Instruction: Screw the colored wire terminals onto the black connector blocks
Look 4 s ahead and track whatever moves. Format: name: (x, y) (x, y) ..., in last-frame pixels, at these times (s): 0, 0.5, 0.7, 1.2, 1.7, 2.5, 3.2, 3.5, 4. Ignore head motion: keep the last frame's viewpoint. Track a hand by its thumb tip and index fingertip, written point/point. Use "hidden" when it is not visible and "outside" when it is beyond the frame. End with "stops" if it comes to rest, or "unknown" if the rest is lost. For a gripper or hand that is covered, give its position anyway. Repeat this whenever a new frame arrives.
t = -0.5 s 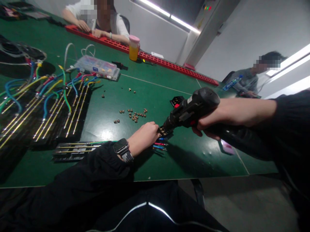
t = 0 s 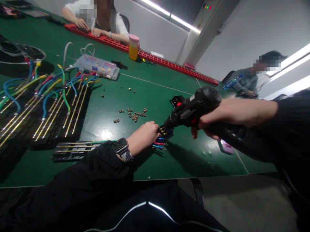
black cordless drill: (203, 112) (208, 115) (209, 116) (238, 164) (230, 180) (230, 184) (239, 190) (233, 183) (236, 193)
green wire with yellow terminal: hidden hidden (155, 133) (139, 131) (139, 131) hidden hidden hidden hidden
small brass screw: hidden hidden hidden hidden hidden (161, 131) (164, 136) (166, 135) (164, 140)
left hand: (158, 133)/(156, 134) (153, 135)/(157, 133) (151, 132)/(151, 135) (136, 120)/(138, 121) (135, 126)/(135, 126) (160, 124)/(158, 124) (166, 133)/(163, 135) (166, 133)/(165, 134) (166, 136)/(163, 140)

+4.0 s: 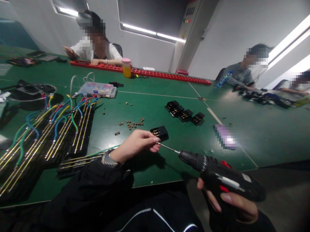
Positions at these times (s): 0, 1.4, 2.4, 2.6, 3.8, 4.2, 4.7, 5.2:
black cordless drill: (228, 182) (221, 171) (221, 171) (218, 171) (199, 130) (173, 108) (172, 105) (175, 113)
small brass screw: (158, 143) (159, 135) (159, 134) (158, 134) (146, 137) (144, 134) (146, 134) hidden
left hand: (160, 139)/(158, 144) (152, 135)/(150, 131) (154, 137)/(153, 138) (155, 138)/(152, 140) (148, 140)/(145, 143) stops
right hand: (226, 196)/(204, 180) (219, 183)/(203, 169) (219, 183)/(200, 169) (217, 181)/(200, 167) (194, 150)/(186, 147) (167, 122)/(157, 121) (168, 118)/(166, 122) (187, 123)/(184, 123)

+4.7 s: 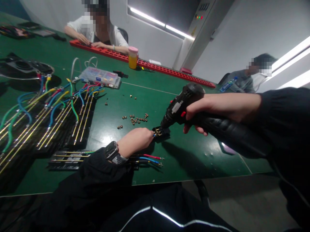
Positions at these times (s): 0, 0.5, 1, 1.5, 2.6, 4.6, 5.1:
black cordless drill: (190, 106) (192, 114) (186, 104) (182, 112) (179, 109) hidden (186, 106)
left hand: (153, 137)/(149, 140) (153, 137)/(150, 140) (152, 137)/(149, 139) (151, 138)/(145, 139) (155, 137)/(153, 132) stops
right hand: (185, 119)/(180, 122) (204, 127)/(202, 126) (181, 113)/(178, 119) (181, 132)/(173, 129) (174, 129)/(177, 131) unknown

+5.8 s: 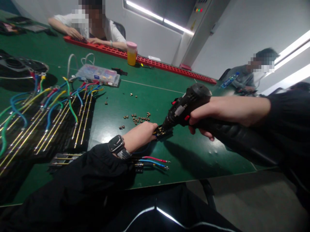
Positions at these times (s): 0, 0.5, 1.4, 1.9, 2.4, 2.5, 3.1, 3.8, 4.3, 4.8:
black cordless drill: (195, 105) (195, 106) (195, 105) (194, 106) (194, 106) (196, 107) (235, 126) (232, 178) (231, 173) (237, 188)
small brass screw: hidden hidden hidden hidden hidden hidden hidden (165, 124) (166, 125) (171, 133)
left hand: (156, 137)/(157, 133) (156, 137)/(156, 134) (156, 137)/(156, 133) (156, 137)/(156, 133) (156, 137)/(157, 133) (156, 138)/(157, 134) (120, 127)/(123, 127) (163, 122)/(162, 119) (165, 123)/(164, 124) (173, 131)/(168, 132)

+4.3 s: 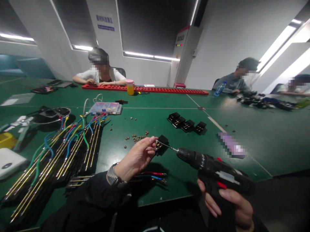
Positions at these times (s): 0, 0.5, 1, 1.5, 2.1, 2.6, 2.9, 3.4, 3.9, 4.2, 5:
black cordless drill: (220, 177) (227, 191) (217, 181) (218, 165) (167, 119) (160, 124) (160, 125) (160, 124) (163, 122) (181, 110) (183, 108)
black connector block: (161, 145) (161, 145) (161, 145) (161, 145) (161, 145) (157, 142) (157, 141) (158, 141) (159, 140) stops
red wire with terminal: (156, 174) (156, 174) (156, 174) (159, 165) (154, 149) (151, 144) (151, 139) (151, 139) (152, 141) stops
small brass screw: (156, 140) (161, 146) (161, 139) (167, 125) (126, 107) (117, 122) (118, 125) (119, 122) (122, 115) (136, 107) (156, 134)
left hand: (154, 138)/(156, 139) (161, 144)/(159, 145) (160, 143)/(162, 138) (160, 168)/(159, 168) (150, 153)/(152, 155) (147, 146)/(149, 150) (148, 142)/(150, 139) (150, 142)/(152, 142) (150, 141)/(151, 144) (153, 141)/(152, 146) (153, 140)/(153, 145)
right hand: (219, 189)/(200, 188) (220, 198)/(202, 189) (217, 192)/(202, 187) (218, 174)/(206, 167) (168, 122)/(160, 121) (163, 126)/(154, 126) (161, 126)/(155, 128) (161, 125)/(155, 127) (164, 123)/(157, 125) (182, 113)/(171, 111) (182, 115)/(179, 117)

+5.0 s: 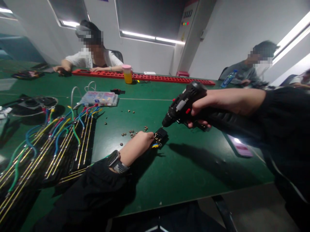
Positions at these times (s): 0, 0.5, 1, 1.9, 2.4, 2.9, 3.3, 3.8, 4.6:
black cordless drill: (192, 103) (184, 102) (166, 99) (168, 102) stops
left hand: (153, 138)/(152, 143) (154, 138)/(152, 144) (154, 138)/(152, 143) (153, 138)/(152, 144) (150, 136)/(150, 134) (153, 138)/(147, 139) (151, 138)/(149, 143) stops
right hand: (191, 112)/(186, 114) (183, 115)/(179, 116) (167, 109)/(168, 114) (169, 115)/(166, 119) (169, 115)/(166, 119) (169, 115)/(166, 118) stops

